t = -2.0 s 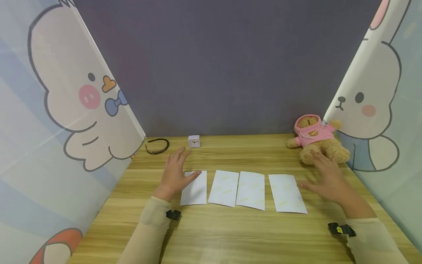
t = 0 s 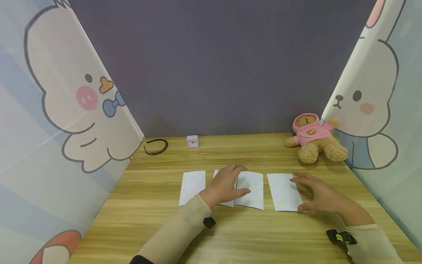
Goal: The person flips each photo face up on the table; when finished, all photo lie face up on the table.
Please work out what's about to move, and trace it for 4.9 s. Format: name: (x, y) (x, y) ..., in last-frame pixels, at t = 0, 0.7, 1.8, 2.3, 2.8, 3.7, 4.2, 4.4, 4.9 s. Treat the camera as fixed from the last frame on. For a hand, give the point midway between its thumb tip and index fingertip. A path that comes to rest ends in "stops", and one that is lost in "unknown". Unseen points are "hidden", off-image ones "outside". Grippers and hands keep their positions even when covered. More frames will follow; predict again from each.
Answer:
left hand: (249, 182) (265, 192) (277, 203) (279, 208) (280, 210) (280, 209) (281, 211) (282, 211) (282, 204)
right hand: (297, 199) (296, 204) (296, 207) (296, 207) (297, 209) (295, 207) (296, 206) (296, 205) (296, 202)

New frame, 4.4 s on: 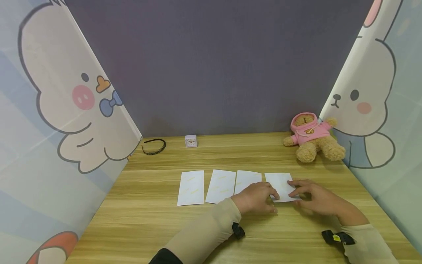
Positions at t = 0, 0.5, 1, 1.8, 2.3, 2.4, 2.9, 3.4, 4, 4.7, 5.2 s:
photo of red autumn forest: (282, 188) (281, 186) (283, 184) (285, 182) (289, 181) stops
left hand: (281, 210) (281, 203) (280, 196) (278, 189) (277, 186) (277, 185) (277, 186) (278, 188) (278, 191) (276, 190) (274, 189)
right hand: (294, 205) (295, 202) (295, 199) (299, 193) (301, 187) (302, 186) (305, 185) (305, 184) (306, 183) (307, 181) (307, 179)

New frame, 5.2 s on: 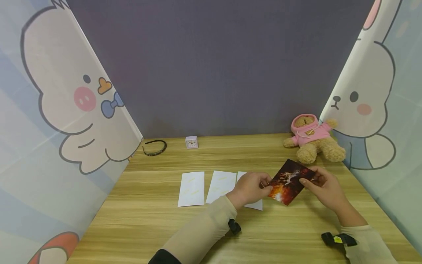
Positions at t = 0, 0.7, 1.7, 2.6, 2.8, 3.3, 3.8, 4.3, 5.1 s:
left hand: (275, 190) (276, 189) (275, 184) (271, 181) (272, 181) (272, 182) (274, 182) stops

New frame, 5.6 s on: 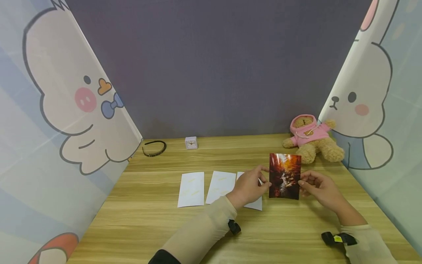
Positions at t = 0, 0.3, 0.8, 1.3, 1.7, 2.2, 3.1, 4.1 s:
photo of red autumn forest: (285, 176) (284, 177) (285, 180) (287, 186) (286, 191) stops
left hand: (274, 180) (274, 180) (275, 181) (277, 189) (275, 195) (275, 195) (277, 198) (264, 191)
right hand: (303, 184) (303, 182) (303, 181) (303, 187) (300, 191) (301, 194) (303, 196) (295, 189)

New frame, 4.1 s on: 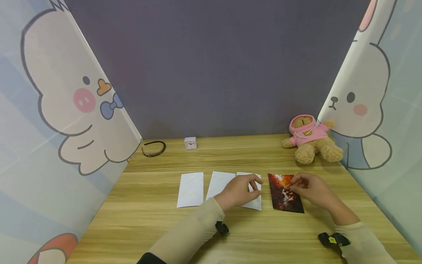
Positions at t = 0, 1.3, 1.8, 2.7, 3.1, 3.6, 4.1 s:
left hand: (264, 191) (241, 200) (241, 202) (243, 204) (244, 206) stops
right hand: (294, 189) (263, 197) (257, 204) stops

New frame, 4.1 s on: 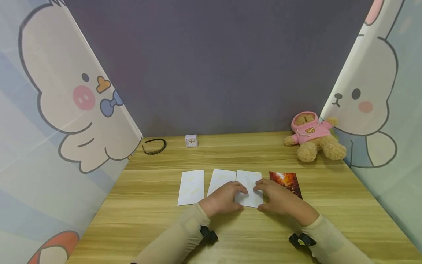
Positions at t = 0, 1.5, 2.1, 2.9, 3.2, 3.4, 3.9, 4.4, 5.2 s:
left hand: (246, 205) (247, 201) (248, 197) (248, 191) (247, 189) (245, 188) (242, 186) stops

